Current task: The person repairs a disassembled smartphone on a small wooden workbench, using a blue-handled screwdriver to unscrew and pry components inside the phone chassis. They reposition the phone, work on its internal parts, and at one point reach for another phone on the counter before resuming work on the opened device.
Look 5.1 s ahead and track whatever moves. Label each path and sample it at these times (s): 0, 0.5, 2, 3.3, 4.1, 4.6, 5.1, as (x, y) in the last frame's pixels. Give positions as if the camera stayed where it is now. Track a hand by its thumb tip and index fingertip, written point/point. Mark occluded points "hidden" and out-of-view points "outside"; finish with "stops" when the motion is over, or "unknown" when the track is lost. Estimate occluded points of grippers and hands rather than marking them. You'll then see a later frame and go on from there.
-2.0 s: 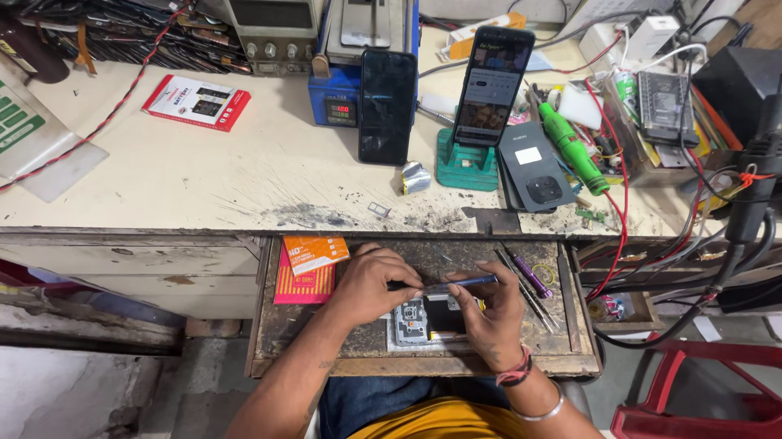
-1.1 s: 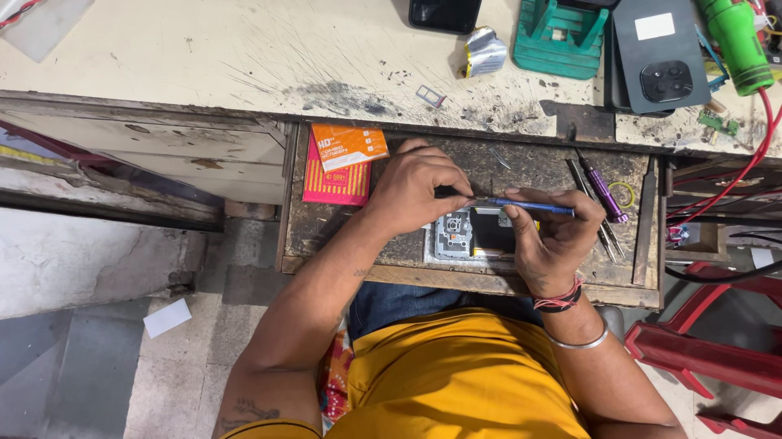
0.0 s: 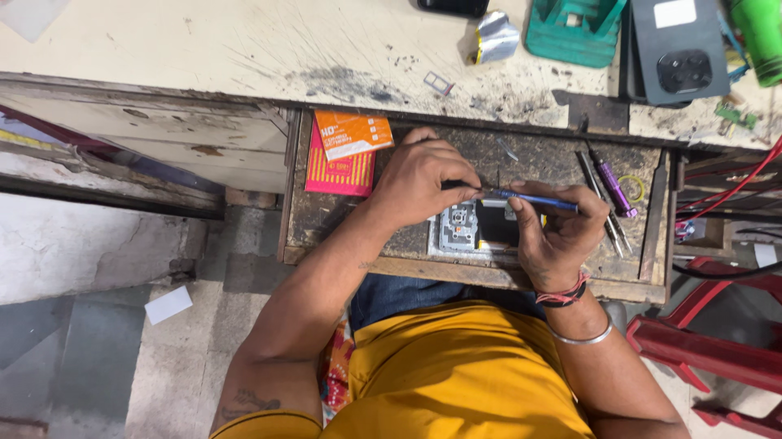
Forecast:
blue-handled screwdriver: (535, 200) (547, 194) (608, 204) (585, 175) (585, 184) (587, 190) (571, 178)
left hand: (478, 198)/(471, 188) (470, 191)/(473, 158) (471, 216)/(472, 196) (463, 204)/(465, 185) (464, 206)/(465, 190) (465, 208)/(465, 192) (441, 141)/(431, 134)
right hand: (516, 199)/(562, 193) (532, 195)/(577, 184) (594, 200)/(634, 183) (559, 189)/(594, 150) (566, 199)/(595, 159) (566, 202)/(599, 167) (552, 181)/(594, 169)

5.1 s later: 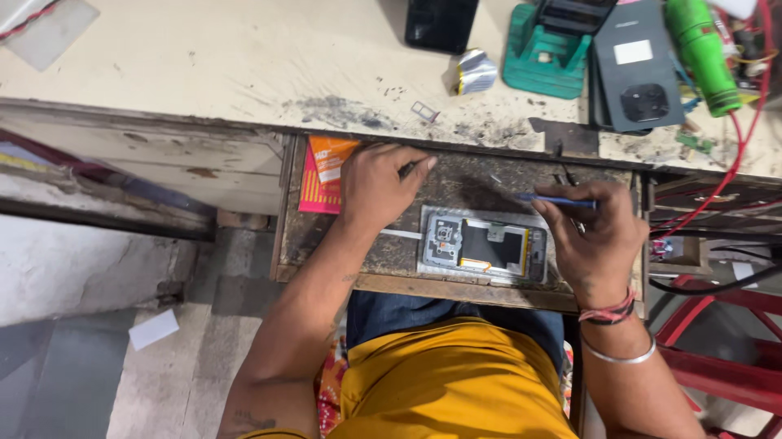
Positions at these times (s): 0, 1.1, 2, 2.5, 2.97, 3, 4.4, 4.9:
blue-handled screwdriver: (552, 200) (502, 176) (505, 175) (501, 178) (499, 186) (501, 187) (598, 255) (572, 260)
left hand: (432, 165)/(423, 158) (448, 190)/(450, 175) (451, 187)/(441, 177) (451, 190)/(443, 181) (456, 201)/(448, 180) (457, 202)/(450, 179) (460, 240)/(459, 213) (460, 241)/(458, 215)
right hand: (536, 202)/(573, 191) (499, 175)/(510, 173) (498, 174)/(510, 170) (496, 177)/(508, 172) (497, 187)/(516, 174) (498, 188)/(518, 174) (579, 249)/(624, 236) (561, 257)/(585, 236)

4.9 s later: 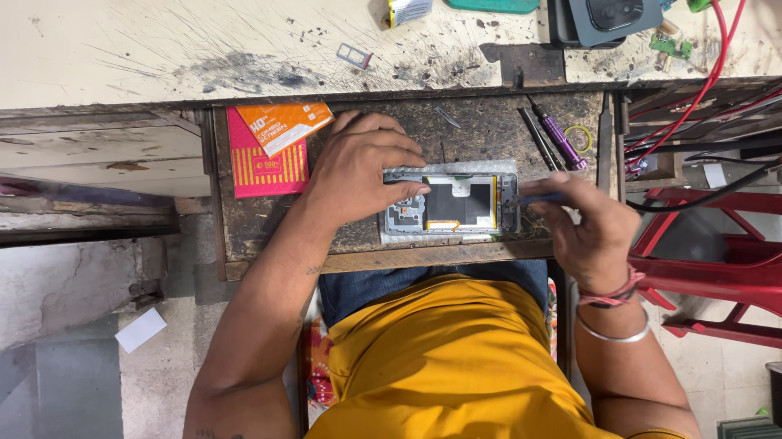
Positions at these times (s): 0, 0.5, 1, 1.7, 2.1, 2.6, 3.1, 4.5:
blue-handled screwdriver: (545, 199) (541, 196) (533, 199) (534, 195) (549, 189) (573, 153) (423, 145) (362, 13)
left hand: (425, 196)/(419, 166) (422, 194)/(415, 171) (423, 192)/(415, 172) (423, 193)/(414, 173) (421, 170)/(407, 160) (322, 92)/(321, 109) (301, 88)/(310, 102) (308, 76)/(289, 44)
right hand: (534, 196)/(556, 172) (532, 199)/(554, 169) (529, 200)/(542, 168) (527, 199)/(547, 163) (538, 192)/(571, 156) (550, 152)/(605, 152) (413, 145)/(431, 142) (354, 7)/outside

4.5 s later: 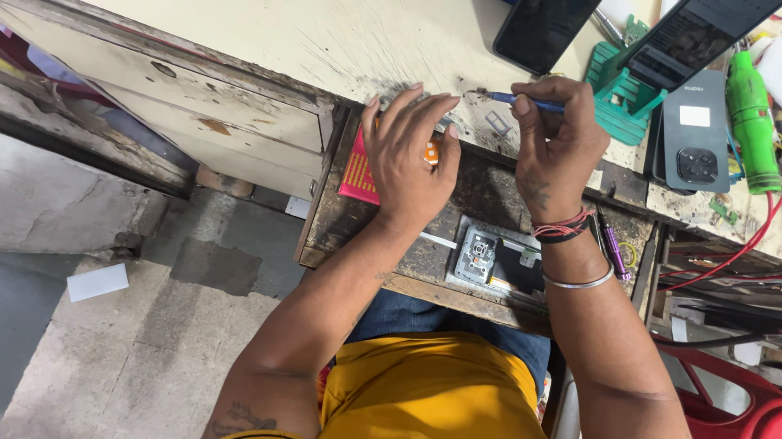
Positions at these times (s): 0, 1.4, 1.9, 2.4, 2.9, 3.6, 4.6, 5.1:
blue-handled screwdriver: (523, 101) (569, 199) (562, 203) (562, 203) (563, 204) (643, 297) (615, 281) (626, 276)
left hand: (451, 127)/(453, 99) (503, 203)/(503, 191) (497, 203)/(498, 192) (496, 203)/(494, 193) (493, 203)/(495, 189) (500, 255)/(505, 252) (493, 264)/(497, 255) (492, 263)/(498, 254)
right hand: (519, 95)/(539, 91) (577, 187)/(597, 186) (567, 192)/(588, 191) (564, 192)/(588, 188) (567, 195)/(590, 190) (637, 284)/(682, 291) (603, 279)/(634, 260) (606, 274)/(639, 249)

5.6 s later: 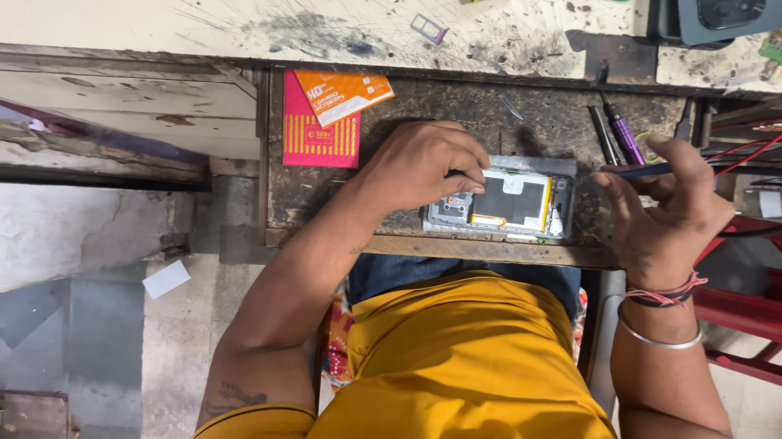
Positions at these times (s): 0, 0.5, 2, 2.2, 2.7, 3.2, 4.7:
blue-handled screwdriver: (635, 172) (635, 175) (559, 184) (553, 185) (546, 190) (544, 168) hidden
left hand: (479, 191)/(479, 181) (475, 192)/(478, 182) (481, 173)/(488, 158) (482, 173)/(488, 159) (484, 177)/(494, 156) (468, 154)/(472, 133) (459, 149)/(474, 127)
right hand: (605, 173)/(650, 144) (595, 175)/(653, 149) (532, 184)/(596, 178) (529, 186)/(590, 183) (525, 189)/(583, 191) (524, 172)/(588, 137) (448, 187)/(438, 155)

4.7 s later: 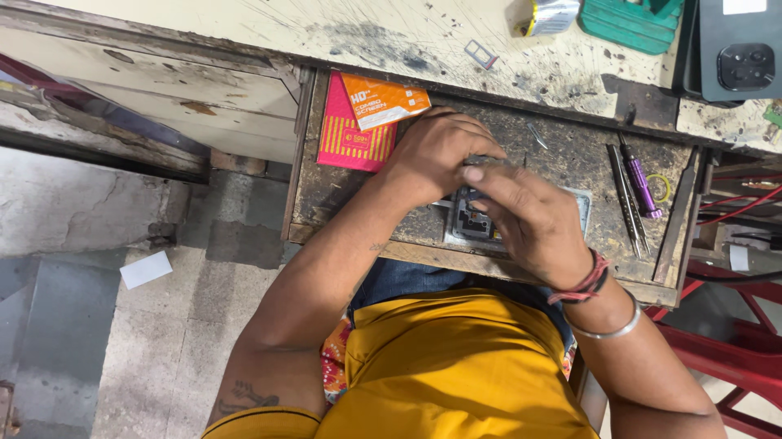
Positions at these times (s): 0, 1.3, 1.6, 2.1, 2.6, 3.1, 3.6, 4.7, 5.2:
blue-handled screwdriver: hidden hidden hidden hidden hidden (547, 40) (533, 19) (580, 80) (577, 155)
left hand: (483, 171)/(501, 152) (476, 169)/(496, 154) (482, 169)/(495, 154) (471, 171)/(493, 156) (474, 175)/(494, 165) (489, 180)/(500, 178) (489, 181)/(496, 178) (500, 166)/(510, 148) (506, 171)/(515, 144)
right hand: (477, 204)/(476, 172) (473, 201)/(472, 173) (469, 206)/(471, 175) (469, 204)/(467, 173) (470, 206)/(471, 170) (531, 38)/(579, 33) (515, 18)/(557, 10) (556, 79)/(611, 70) (570, 154)/(615, 137)

